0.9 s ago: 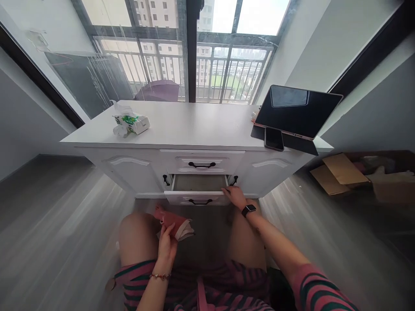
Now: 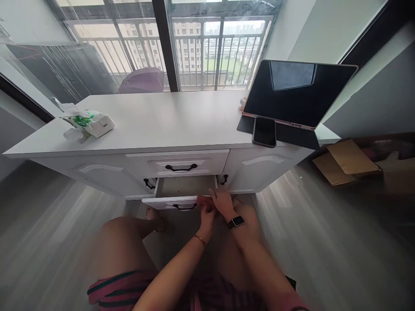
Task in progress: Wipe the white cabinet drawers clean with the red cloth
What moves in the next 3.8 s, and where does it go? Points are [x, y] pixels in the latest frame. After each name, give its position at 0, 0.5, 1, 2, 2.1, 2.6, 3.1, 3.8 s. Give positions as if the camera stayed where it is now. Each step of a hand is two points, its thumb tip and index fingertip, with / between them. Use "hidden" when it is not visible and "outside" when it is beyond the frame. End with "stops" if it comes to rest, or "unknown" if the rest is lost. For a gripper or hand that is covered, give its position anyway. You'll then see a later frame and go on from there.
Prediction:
red cloth with white edge: [206, 203] [180, 208] [157, 212] [160, 210] [156, 210] [166, 213] [170, 208] [175, 213]
white drawer with black handle: [182, 203] [184, 201] [181, 205] [181, 206] [181, 206] [183, 201] [182, 185] [181, 183]
right hand: [210, 191]/[212, 195] [210, 190]/[213, 198] [207, 192]/[211, 198] [194, 201]/[195, 202] [187, 210]/[188, 211] [185, 208]/[183, 208] [186, 190]/[184, 191] [186, 209]/[183, 207]

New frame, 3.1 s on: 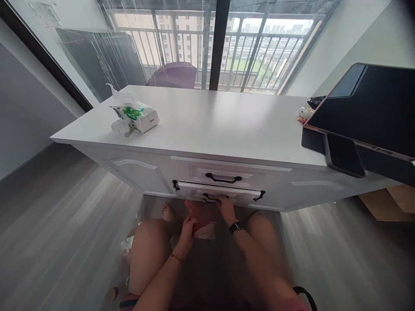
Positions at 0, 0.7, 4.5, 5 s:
red cloth with white edge: [202, 218] [212, 228] hidden hidden
white drawer with black handle: [224, 175] [224, 175] [219, 224] [219, 238]
left hand: [198, 222]/[198, 215] [209, 238]/[212, 222] unknown
right hand: [217, 200]/[214, 199] [224, 225]/[218, 220] [222, 245]/[218, 234] [224, 264]/[216, 251]

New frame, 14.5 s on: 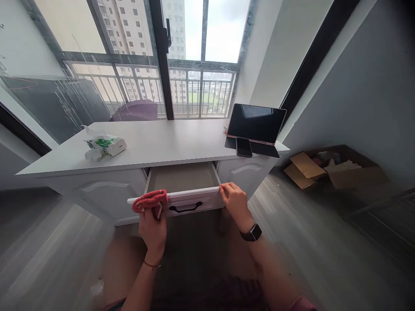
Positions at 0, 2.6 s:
red cloth with white edge: [151, 201] [166, 258]
white drawer with black handle: [183, 203] [182, 176]
left hand: [162, 209]/[154, 205] [160, 257]/[166, 242]
right hand: [221, 187]/[219, 188] [189, 184]/[187, 179]

